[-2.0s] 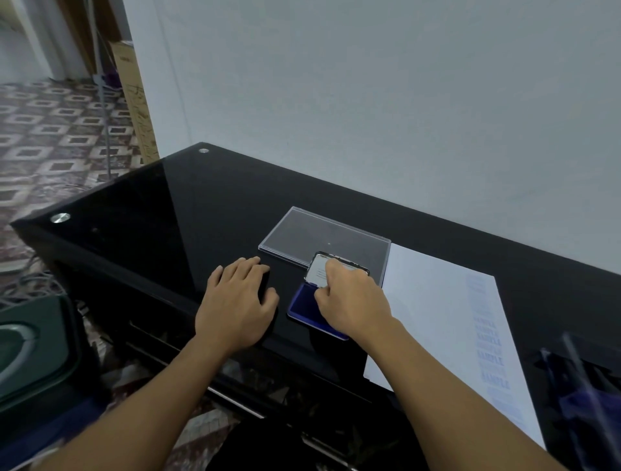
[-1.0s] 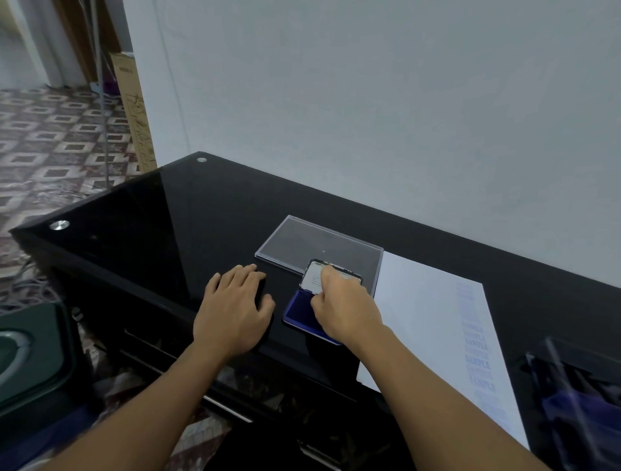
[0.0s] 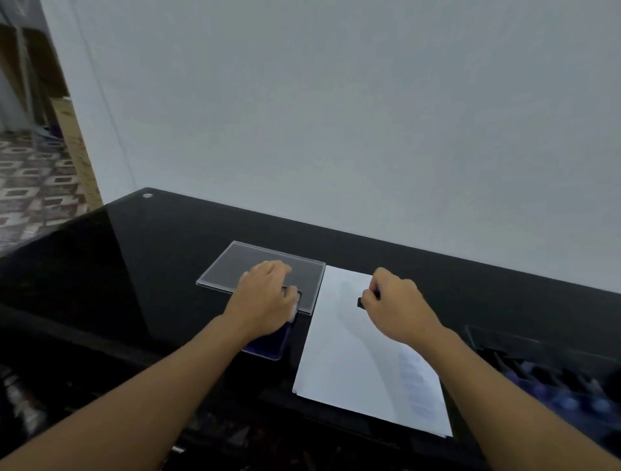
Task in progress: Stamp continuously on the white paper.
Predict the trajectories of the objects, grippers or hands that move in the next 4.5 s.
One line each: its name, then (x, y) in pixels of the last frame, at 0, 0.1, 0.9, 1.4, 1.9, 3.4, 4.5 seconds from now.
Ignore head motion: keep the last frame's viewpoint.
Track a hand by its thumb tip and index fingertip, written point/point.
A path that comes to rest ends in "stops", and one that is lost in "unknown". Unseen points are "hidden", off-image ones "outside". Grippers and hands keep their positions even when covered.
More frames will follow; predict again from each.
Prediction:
rubber stamp with dark blue handle: (369, 299) (381, 295) (387, 267) (377, 277) (376, 278) (416, 248) (273, 306)
left hand: (291, 284)/(289, 267) (312, 280)/(309, 265) (344, 266)/(339, 262) (345, 270)/(341, 267) (345, 270)/(341, 264) (355, 245)/(348, 234) (213, 307)/(210, 288)
right hand: (370, 288)/(375, 298) (382, 285)/(388, 293) (383, 261)/(387, 266) (377, 270)/(383, 272) (378, 270)/(384, 270) (413, 242)/(419, 247) (265, 303)/(273, 307)

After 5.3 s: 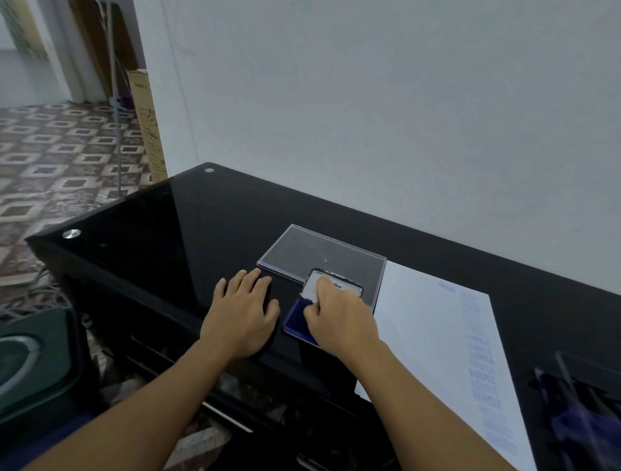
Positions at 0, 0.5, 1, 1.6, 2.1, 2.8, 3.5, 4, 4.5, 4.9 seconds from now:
rubber stamp with dark blue handle: hidden hidden hidden hidden (409, 308) (456, 281) (443, 288) hidden hidden hidden
left hand: (275, 297)/(268, 271) (275, 296)/(269, 271) (275, 296)/(269, 270) (274, 294)/(267, 269) (353, 271)/(347, 249) (407, 265)/(399, 258) (409, 273)/(404, 266) stops
right hand: (311, 299)/(316, 299) (310, 300)/(315, 302) (314, 299)/(316, 298) (318, 297)/(321, 293) (409, 299)/(418, 307) (453, 276)/(461, 279) stops

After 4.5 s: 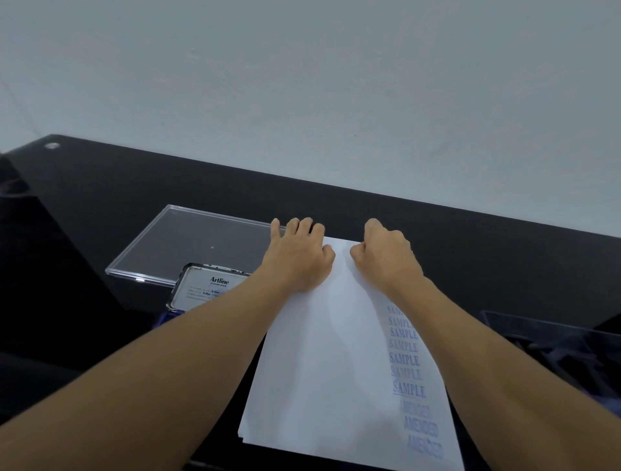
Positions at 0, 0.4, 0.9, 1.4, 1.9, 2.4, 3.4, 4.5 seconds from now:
rubber stamp with dark blue handle: hidden hidden (390, 215) (448, 224) outside (579, 419) hidden hidden
left hand: (322, 243)/(320, 231) (323, 243)/(321, 232) (326, 230)/(320, 223) (338, 234)/(328, 219) (481, 329)/(453, 304) (533, 404)/(508, 365) outside/(614, 396) (589, 407)/(548, 349)
right hand: (369, 244)/(371, 248) (369, 241)/(374, 244) (388, 209)/(394, 216) (447, 212)/(456, 224) (620, 336)/outside (590, 425)/(611, 432) outside outside

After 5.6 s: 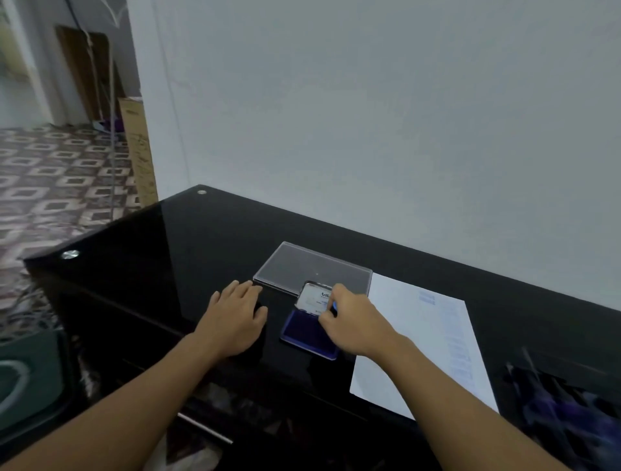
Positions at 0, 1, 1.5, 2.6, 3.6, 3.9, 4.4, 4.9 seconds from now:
rubber stamp with light blue handle: (333, 310) hidden hidden (358, 317) (435, 297) (431, 296) stops
left hand: (264, 304)/(259, 283) (259, 307)/(255, 287) (259, 307)/(255, 287) (291, 297)/(286, 282) (398, 295)/(392, 286) (397, 298)/(391, 295) (400, 297)/(394, 285) (400, 298)/(394, 284)
right hand: (322, 309)/(331, 309) (296, 307)/(302, 307) (298, 308)/(303, 307) (349, 310)/(357, 316) (430, 293)/(439, 296) stops

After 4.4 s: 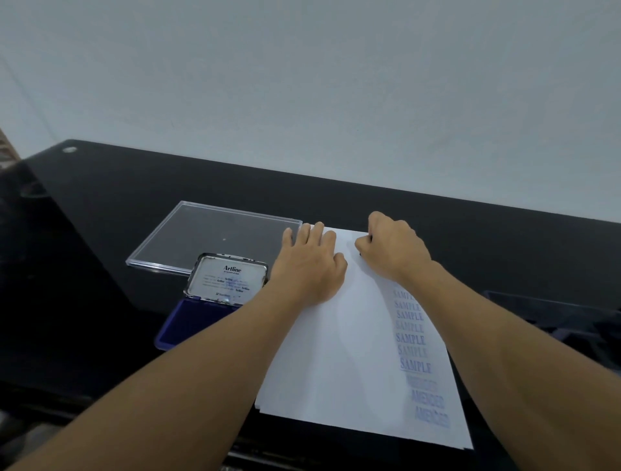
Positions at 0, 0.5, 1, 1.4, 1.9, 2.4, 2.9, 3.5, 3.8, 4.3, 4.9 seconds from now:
rubber stamp with light blue handle: (366, 245) (368, 244) (370, 244) (407, 202) (423, 216) (468, 207) (352, 262) (228, 305) (202, 312) hidden hidden
left hand: (334, 251)/(329, 236) (335, 252)/(329, 234) (335, 252)/(329, 236) (334, 252)/(328, 234) (334, 253)/(329, 236) (332, 227)/(325, 211) (223, 268)/(220, 240) (136, 313)/(135, 288) (135, 320)/(136, 291) stops
right hand: (370, 236)/(376, 240) (373, 238)/(379, 243) (370, 232)/(381, 237) (400, 200)/(406, 206) (418, 208)/(425, 216) (459, 198)/(469, 210) (346, 247)/(359, 260) (218, 300)/(232, 310) (196, 307)/(204, 318) (197, 317)/(201, 321) (199, 312)/(199, 317)

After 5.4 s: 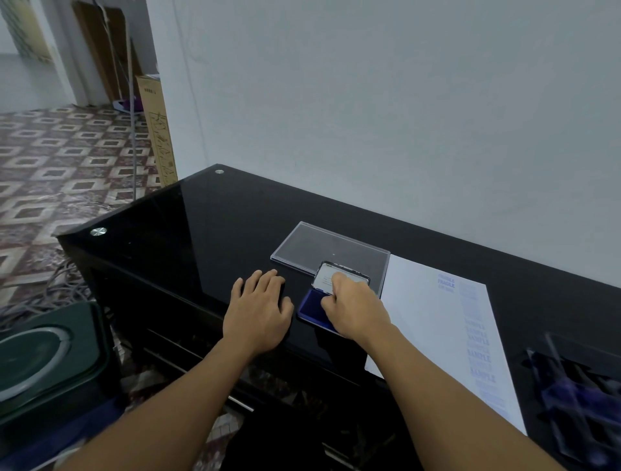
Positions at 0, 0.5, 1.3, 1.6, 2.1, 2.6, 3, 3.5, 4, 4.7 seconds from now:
rubber stamp with light blue handle: hidden hidden (357, 313) (425, 335) (481, 329) (461, 287) (453, 285) (445, 287) (443, 288) hidden
left hand: (286, 295)/(282, 275) (286, 294)/(282, 275) (288, 294)/(284, 278) (347, 289)/(340, 281) (413, 291)/(405, 277) (419, 274)/(412, 267) (414, 278)/(410, 277) (416, 279)/(412, 267) stops
right hand: (332, 294)/(335, 298) (332, 296)/(334, 297) (352, 303)/(359, 306) (420, 325)/(428, 334) (482, 322)/(490, 331) (459, 281)/(465, 286) (451, 279)/(459, 283) (446, 278)/(455, 283) stops

